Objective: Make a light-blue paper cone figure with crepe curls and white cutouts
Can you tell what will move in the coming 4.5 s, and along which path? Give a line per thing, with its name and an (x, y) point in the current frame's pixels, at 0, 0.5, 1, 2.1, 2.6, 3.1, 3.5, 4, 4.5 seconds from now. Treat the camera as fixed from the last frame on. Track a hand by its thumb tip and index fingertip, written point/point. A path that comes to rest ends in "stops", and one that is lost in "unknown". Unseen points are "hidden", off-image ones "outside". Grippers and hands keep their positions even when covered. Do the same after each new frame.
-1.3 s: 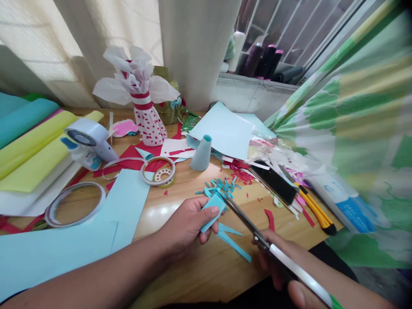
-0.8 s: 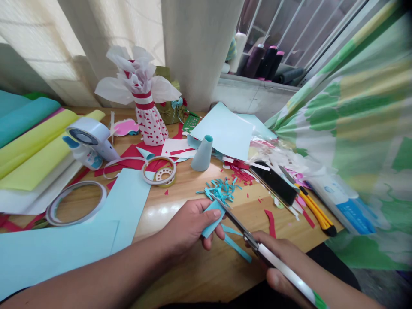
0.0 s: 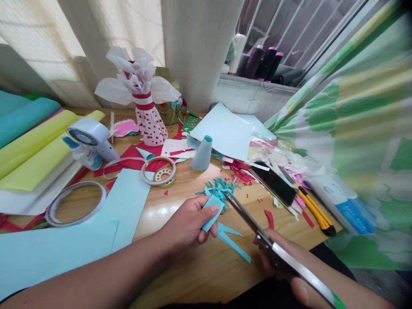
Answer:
scissors with white and green handles: (259, 249) (260, 249) (260, 249) (262, 250) (262, 249) (260, 252) (258, 255) (260, 269) (274, 264)
small folded blue crepe paper piece: (212, 212) (213, 217) (216, 220) (217, 219) (217, 216) (216, 212) (216, 216) (222, 221) (219, 218)
left hand: (220, 204)/(219, 216) (222, 208)/(222, 222) (225, 211)/(219, 227) (226, 211)/(222, 227) (222, 210)/(219, 227) (221, 206)/(216, 222) (223, 211)/(219, 225) (227, 217)/(223, 233) (225, 215)/(218, 231)

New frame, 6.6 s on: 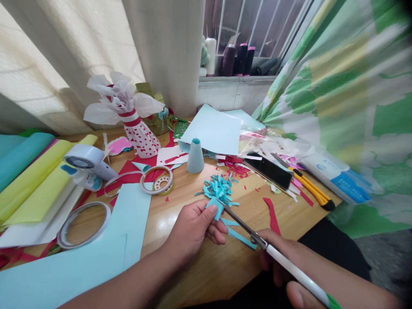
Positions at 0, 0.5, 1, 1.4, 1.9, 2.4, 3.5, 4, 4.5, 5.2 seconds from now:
scissors with white and green handles: (266, 246) (259, 243) (260, 242) (267, 243) (261, 246) (262, 243) (260, 249) (258, 247) (280, 212) (305, 204)
small folded blue crepe paper piece: (216, 208) (219, 212) (218, 211) (217, 207) (218, 212) (219, 211) (218, 209) (218, 210) (205, 199) (187, 208)
left hand: (220, 204)/(220, 218) (222, 206)/(219, 222) (224, 212)/(218, 224) (222, 207)/(217, 221) (226, 211)/(220, 223) (225, 210)/(220, 222) (224, 210)/(219, 222) (224, 210)/(219, 222) (213, 202)/(205, 213) (227, 233)/(229, 224)
right hand: (288, 299)/(255, 255) (270, 279)/(243, 242) (260, 265)/(253, 253) (295, 276)/(270, 269) (285, 288)/(248, 250) (259, 265)/(255, 256) (276, 283)/(244, 253) (258, 269)/(255, 260) (276, 227)/(272, 209) (302, 219)/(292, 201)

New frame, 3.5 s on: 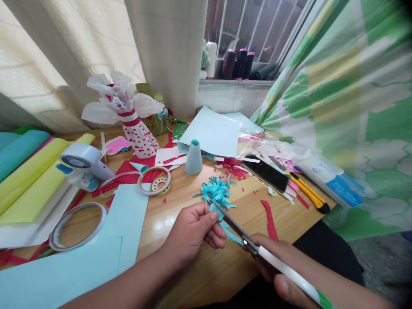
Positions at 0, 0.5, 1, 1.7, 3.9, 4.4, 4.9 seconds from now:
scissors with white and green handles: (257, 251) (256, 250) (273, 214) (282, 202) (261, 186) (265, 191) hidden
small folded blue crepe paper piece: (216, 211) (216, 212) (203, 201) (184, 209) stops
forked light-blue paper offcut strips: (232, 236) (232, 236) (232, 236) (240, 237) (163, 237) stops
left hand: (223, 212)/(218, 224) (222, 212)/(217, 224) (212, 204)/(204, 215) (225, 235)/(227, 226) unknown
right hand: (274, 286)/(241, 255) (255, 272)/(252, 263) (274, 230)/(270, 212) (299, 222)/(289, 204) (276, 198)/(277, 186) (280, 201)/(281, 190) (211, 165)/(208, 152)

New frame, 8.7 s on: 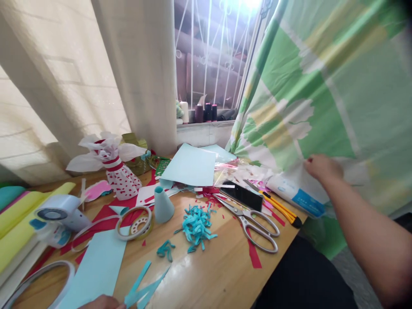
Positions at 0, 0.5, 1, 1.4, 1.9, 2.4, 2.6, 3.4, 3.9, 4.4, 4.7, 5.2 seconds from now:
scissors with white and green handles: (245, 217) (245, 217) (245, 217) (245, 217) (245, 217) (245, 217) (245, 217) (245, 217) (245, 217) (244, 219) (261, 233) outside
white tissue sheet: (303, 177) (268, 216) outside outside outside outside outside outside outside outside outside outside

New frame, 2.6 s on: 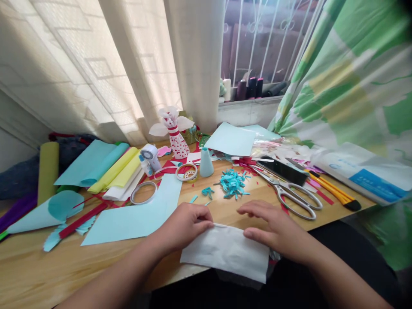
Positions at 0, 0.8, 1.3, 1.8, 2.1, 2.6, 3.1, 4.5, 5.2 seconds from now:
scissors with white and green handles: (281, 186) (281, 186) (281, 186) (279, 187) (295, 190) (284, 277) (279, 286) (246, 214) (252, 209)
white tissue sheet: (225, 251) (214, 216) (213, 223) (209, 215) (205, 215) (204, 228) (209, 239) (200, 201) (206, 193)
left hand: (213, 224)/(212, 232) (212, 206)/(218, 208) (214, 207)/(215, 212) (208, 202)/(210, 202) (202, 200)/(205, 199) (205, 208)/(212, 206) (214, 225)/(218, 228) (197, 193)/(192, 176) (200, 197)/(189, 177)
right hand: (245, 231)/(239, 217) (225, 212)/(222, 213) (233, 205)/(230, 209) (296, 200)/(292, 187) (297, 219)/(296, 198) (270, 273)/(262, 277) outside/(262, 272) (264, 223)/(240, 206) (222, 202)/(218, 192)

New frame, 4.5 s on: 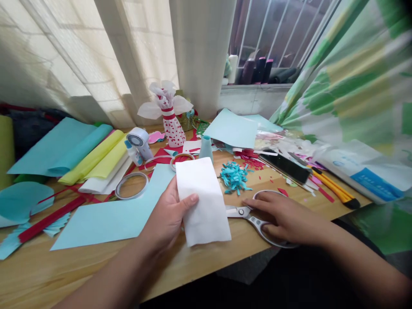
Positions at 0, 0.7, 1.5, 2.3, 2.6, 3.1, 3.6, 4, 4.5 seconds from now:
scissors with white and green handles: (250, 213) (260, 210) stops
white tissue sheet: (203, 202) (209, 192) (217, 211) (218, 209) (217, 209) (218, 213) (218, 215) (221, 231) (222, 228)
left hand: (201, 193)/(193, 170) (204, 197)/(188, 171) (211, 211)/(215, 205) (207, 205)/(209, 203) (204, 201)/(205, 203) (202, 201)/(204, 204) (206, 199)/(207, 207) (219, 216)/(215, 224) (221, 220)/(217, 212)
right hand: (270, 223)/(243, 204) (227, 202)/(223, 190) (222, 209)/(225, 204) (227, 207)/(223, 205) (231, 203)/(232, 202) (228, 200)/(233, 205) (228, 199)/(229, 193) (223, 210)/(226, 220) (234, 205)/(233, 215)

